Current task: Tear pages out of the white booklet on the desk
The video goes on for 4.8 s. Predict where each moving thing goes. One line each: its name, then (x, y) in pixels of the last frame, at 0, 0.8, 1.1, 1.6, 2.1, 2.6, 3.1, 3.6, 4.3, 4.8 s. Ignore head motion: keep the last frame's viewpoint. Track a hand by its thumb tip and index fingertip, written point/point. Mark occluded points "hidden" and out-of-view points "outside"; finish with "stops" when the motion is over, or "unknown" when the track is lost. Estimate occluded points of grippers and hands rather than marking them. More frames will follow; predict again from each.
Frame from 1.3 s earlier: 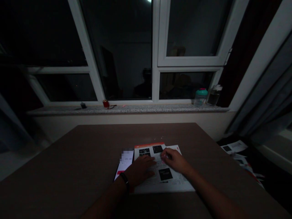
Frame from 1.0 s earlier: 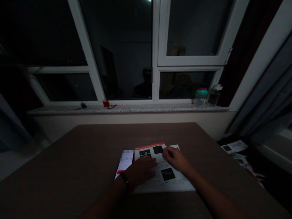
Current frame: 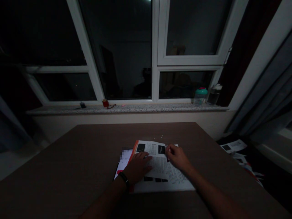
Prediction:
loose printed page with orange edge: (150, 159) (154, 159) (156, 160) (157, 166) (157, 166) (156, 166) (156, 166) (157, 165) (155, 161) (155, 162)
left hand: (151, 167)/(154, 158) (152, 171)/(157, 162) (154, 174)/(159, 164) (147, 153)/(150, 154) (149, 159)/(151, 157) (148, 162)/(150, 157) (147, 162)/(149, 156) (148, 161)/(150, 156) (150, 155)/(151, 155) (151, 156)/(152, 155)
right hand: (168, 150)/(167, 154) (172, 151)/(171, 153) (168, 147)/(166, 148) (165, 154)/(158, 155) (161, 158)/(160, 158) (162, 155)/(162, 157) (163, 156)/(164, 157) (162, 158)/(162, 154) (164, 155)/(160, 153) (162, 156)/(162, 158)

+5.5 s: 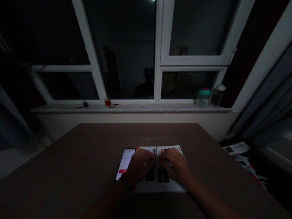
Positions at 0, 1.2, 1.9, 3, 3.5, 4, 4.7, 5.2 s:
loose printed page with orange edge: (156, 163) (156, 159) (158, 158) (163, 166) (162, 166) (159, 169) stops
left hand: (155, 159)/(155, 161) (155, 161)/(155, 163) (156, 161)/(157, 158) (153, 157)/(154, 155) (152, 158)/(154, 155) (150, 162)/(152, 159) (149, 164)/(151, 160) (150, 160)/(151, 158)
right hand: (161, 160)/(159, 160) (160, 164)/(157, 159) (165, 158)/(164, 160) (169, 149)/(170, 152) (167, 151)/(167, 153) (166, 157)/(165, 159) (162, 161)/(164, 160) (161, 160)/(163, 159)

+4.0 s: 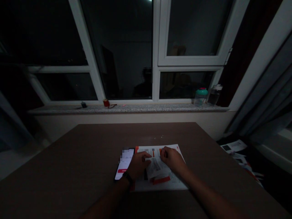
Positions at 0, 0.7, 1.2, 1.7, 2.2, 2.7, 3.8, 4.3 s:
left hand: (149, 161)/(151, 159) (148, 163)/(150, 160) (149, 159)/(150, 157) (149, 160)/(150, 155) (148, 165)/(154, 160) (149, 167)/(153, 159) stops
right hand: (164, 156)/(164, 158) (161, 160)/(163, 159) (160, 159)/(162, 158) (159, 158)/(161, 154) (159, 158)/(161, 157) (158, 159)/(159, 156) (159, 173)/(158, 159) (159, 181)/(157, 157)

